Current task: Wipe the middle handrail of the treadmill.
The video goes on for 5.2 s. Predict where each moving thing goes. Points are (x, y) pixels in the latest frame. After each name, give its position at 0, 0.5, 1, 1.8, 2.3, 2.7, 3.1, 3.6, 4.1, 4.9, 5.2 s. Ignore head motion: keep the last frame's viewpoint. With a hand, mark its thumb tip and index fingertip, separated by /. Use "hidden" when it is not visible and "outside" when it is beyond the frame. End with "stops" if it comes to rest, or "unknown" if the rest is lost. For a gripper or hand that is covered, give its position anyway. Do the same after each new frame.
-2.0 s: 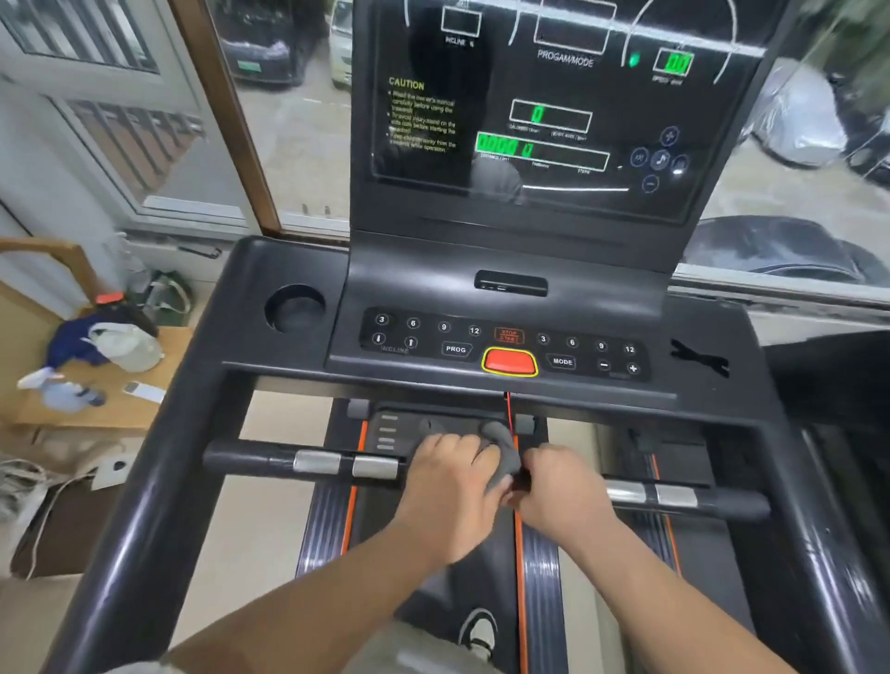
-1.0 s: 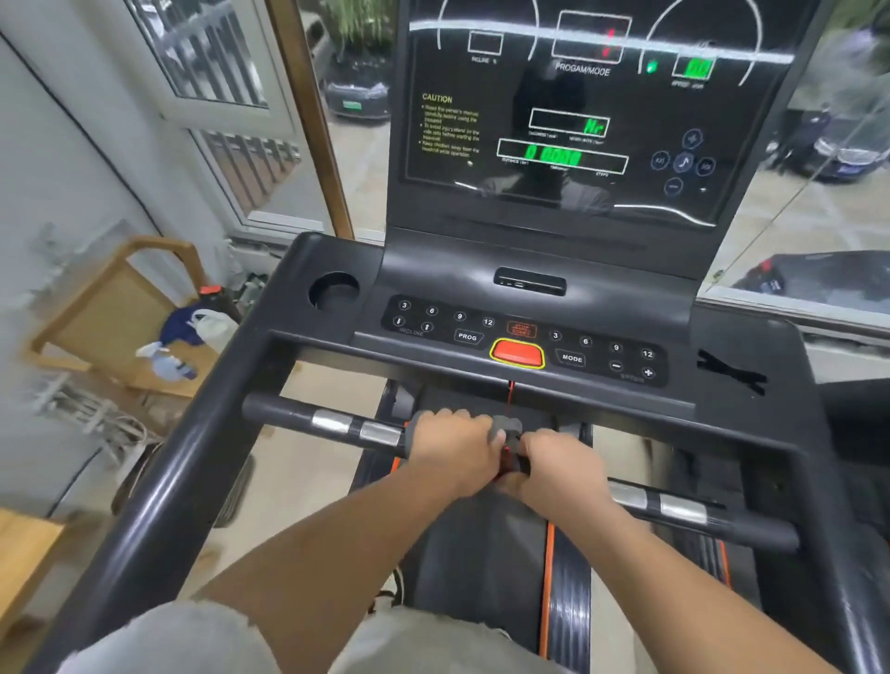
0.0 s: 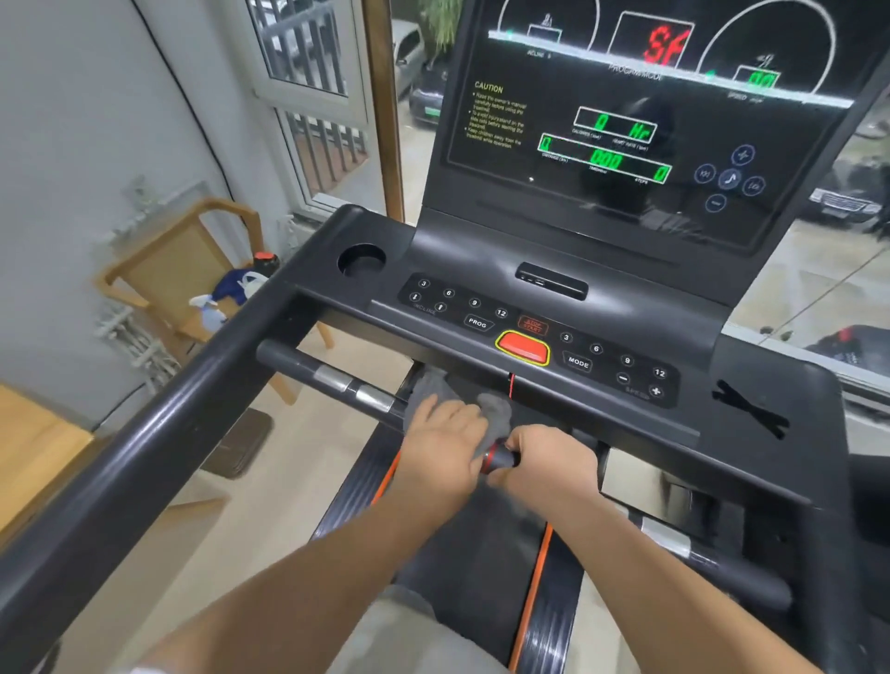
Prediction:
gray cleaning cloth: (459, 409) (479, 405) (465, 434) (282, 394) (338, 421) (350, 434) (343, 430) (290, 298) (323, 346) (358, 380) (347, 363)
left hand: (472, 447)/(470, 441) (483, 409)/(473, 413) (468, 452)/(457, 471) (276, 377)/(278, 372) (330, 408)/(337, 399) (345, 417)/(350, 418) (341, 421)/(340, 405) (287, 332)/(303, 325) (306, 362)/(320, 360) (312, 390)/(344, 386) (342, 413)/(368, 392)
right hand: (490, 472)/(512, 462) (488, 471)/(507, 458) (492, 472)/(515, 466) (379, 416)/(406, 379) (381, 413)/(404, 406) (374, 412)/(399, 397) (381, 410)/(400, 403) (383, 408)/(401, 403) (385, 405)/(400, 403) (388, 411)/(405, 403) (401, 418)/(402, 402)

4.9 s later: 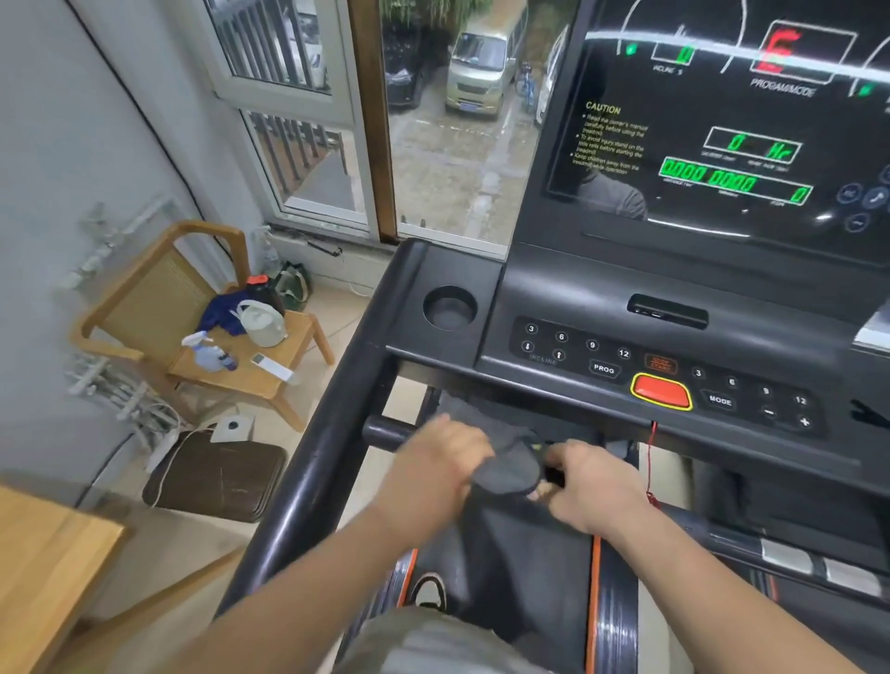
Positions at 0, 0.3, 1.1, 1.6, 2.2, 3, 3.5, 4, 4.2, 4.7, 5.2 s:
gray cleaning cloth: (498, 456) (478, 436) (613, 471) (653, 532) (753, 524) (765, 529) (765, 510) (749, 611) (676, 638) (732, 599) (733, 633)
left hand: (451, 476)/(479, 463) (492, 498)/(508, 466) (612, 490)/(597, 487) (628, 509)/(628, 493) (777, 510)/(719, 504) (757, 579)/(747, 547) (769, 533)/(746, 525) (731, 614)/(711, 606) (635, 575)/(632, 589) (718, 588)/(714, 567) (725, 605)/(707, 581)
right hand: (535, 484)/(543, 468) (560, 494)/(545, 470) (781, 591)/(786, 548) (823, 595)/(825, 549) (844, 592)/(851, 566) (845, 592)/(862, 575) (848, 597)/(852, 567) (803, 589)/(809, 563) (770, 566)/(781, 556) (770, 561)/(777, 547) (770, 567)/(781, 553)

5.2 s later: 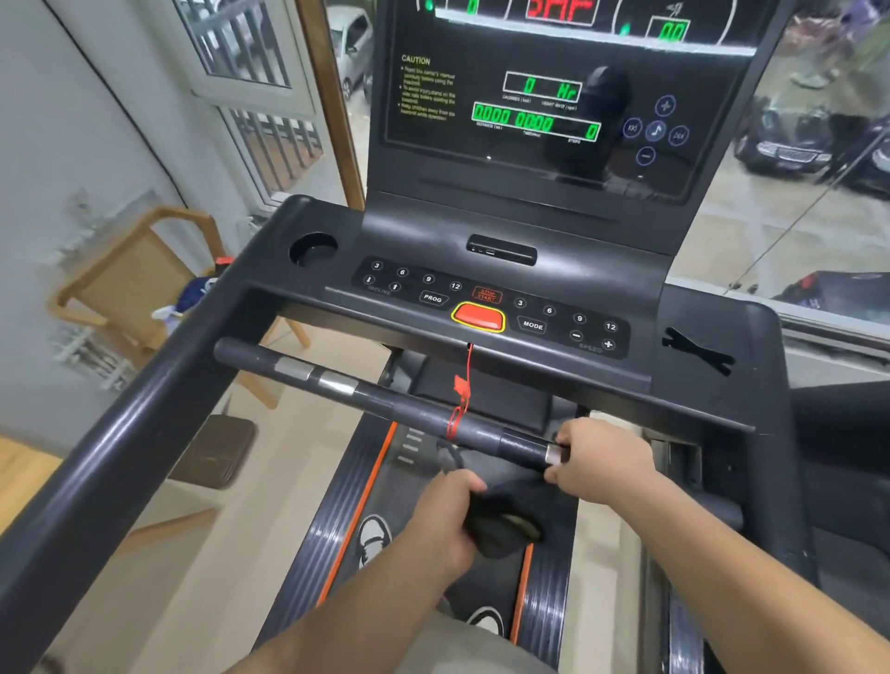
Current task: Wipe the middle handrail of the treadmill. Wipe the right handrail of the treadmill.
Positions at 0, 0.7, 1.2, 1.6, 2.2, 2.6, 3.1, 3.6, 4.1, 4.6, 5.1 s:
gray cleaning cloth: (496, 517) (385, 382) (425, 380) (453, 342) (590, 453) (605, 465) (647, 479) (686, 502) (690, 493) (683, 485) (690, 508)
left hand: (485, 489)/(493, 479) (430, 413)/(427, 404) (415, 407)/(420, 412) (452, 331)/(460, 349) (607, 450)/(579, 437) (567, 535)/(598, 480) (626, 531)/(638, 485) (711, 502)/(711, 484) (687, 516)/(710, 476) (649, 546)/(698, 507) (708, 478)/(707, 482)
right hand: (550, 467)/(565, 457) (473, 446)/(496, 427) (476, 442)/(496, 431) (549, 460)/(571, 422) (672, 507)/(680, 492) (682, 507)/(680, 487) (745, 503)/(760, 464) (750, 535)/(798, 529) (750, 527)/(804, 530) stops

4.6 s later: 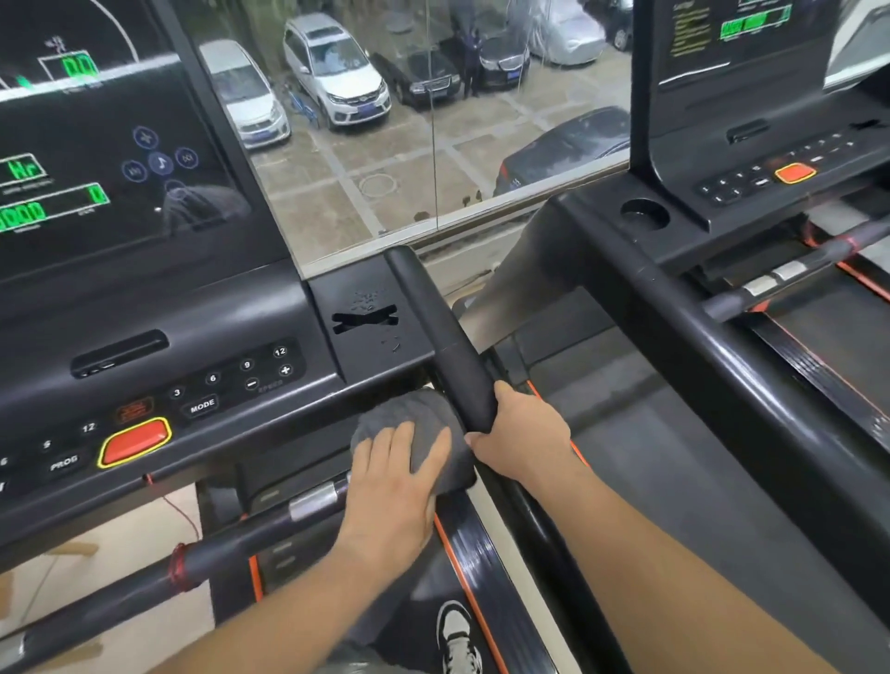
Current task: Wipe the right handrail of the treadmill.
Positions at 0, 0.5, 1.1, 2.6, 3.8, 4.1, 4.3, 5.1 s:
gray cleaning cloth: (416, 435) (435, 445) (399, 444) (426, 434) (298, 557) (438, 514) (413, 518) (432, 424)
left hand: (423, 505)/(435, 443) (428, 414)/(438, 413) (386, 519)/(405, 458) (447, 464)/(432, 414) (257, 555)/(274, 552) (416, 479)/(436, 470) (371, 475)/(407, 475) (453, 451)/(444, 429)
right hand: (469, 430)/(496, 407) (471, 426)/(499, 401) (467, 425)/(500, 401) (469, 427)/(498, 400) (395, 480)/(402, 456) (425, 466)/(397, 433) (435, 437)/(417, 419) (472, 424)/(497, 410)

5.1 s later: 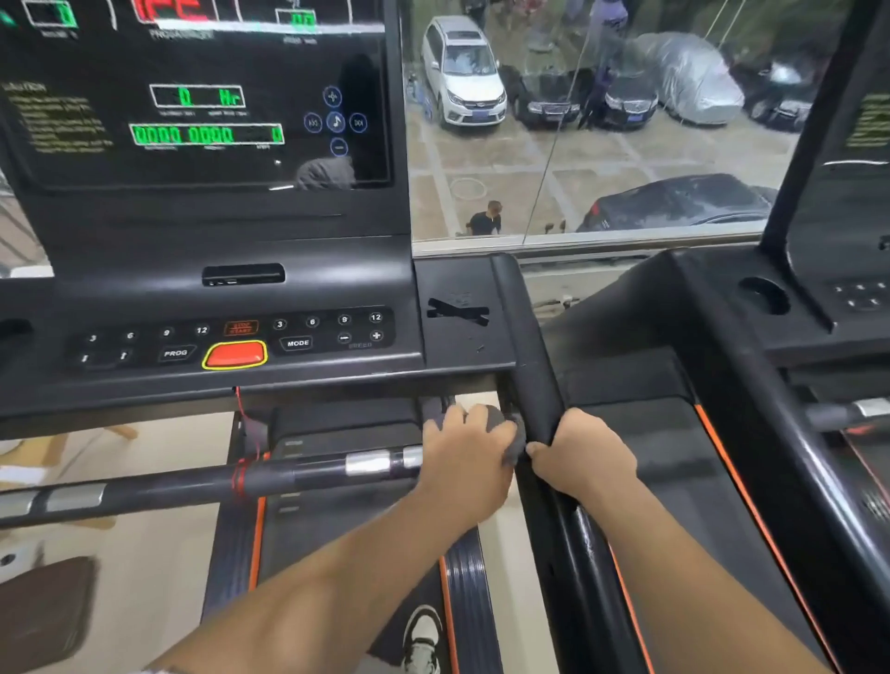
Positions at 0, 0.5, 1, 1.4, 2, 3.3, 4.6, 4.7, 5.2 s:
gray cleaning cloth: (494, 431) (445, 427) (476, 360) (466, 256) (478, 252) (464, 312) (498, 261) (494, 259) (514, 276)
left hand: (507, 463)/(503, 439) (456, 432)/(437, 428) (477, 324)/(474, 321) (480, 261)/(461, 234) (492, 271)/(486, 249) (477, 362)/(479, 333) (520, 276)/(514, 251) (523, 293)/(520, 264) (537, 303)/(538, 287)
right hand: (535, 444)/(563, 439) (542, 443)/(561, 439) (539, 442)/(562, 427) (511, 356)/(553, 342) (507, 354)/(531, 322) (504, 356)/(527, 323) (500, 349)/(530, 319) (503, 348)/(533, 318) (512, 345)/(527, 329)

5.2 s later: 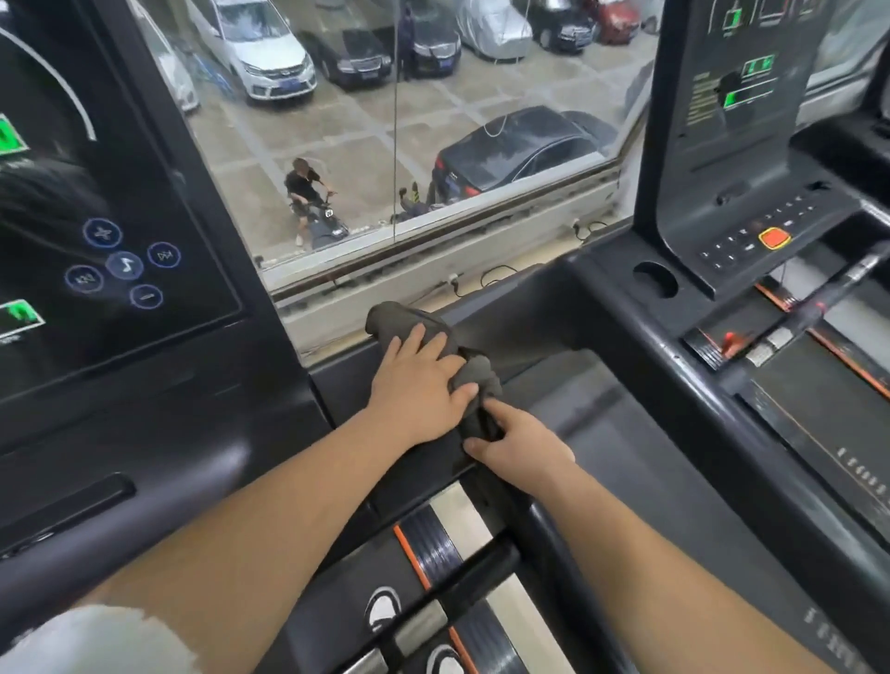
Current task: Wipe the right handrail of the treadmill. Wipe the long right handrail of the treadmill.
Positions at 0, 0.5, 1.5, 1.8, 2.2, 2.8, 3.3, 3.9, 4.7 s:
gray cleaning cloth: (438, 354) (485, 403) (520, 463) (530, 463) (559, 522) outside outside outside outside
left hand: (477, 385)/(466, 355) (539, 473)/(518, 452) (541, 520)/(535, 488) (571, 506)/(542, 484) (611, 561)/(569, 519) outside outside outside outside
right hand: (468, 446)/(473, 411) (520, 549)/(561, 544) (543, 602)/(550, 546) outside/(628, 601) outside outside outside outside outside

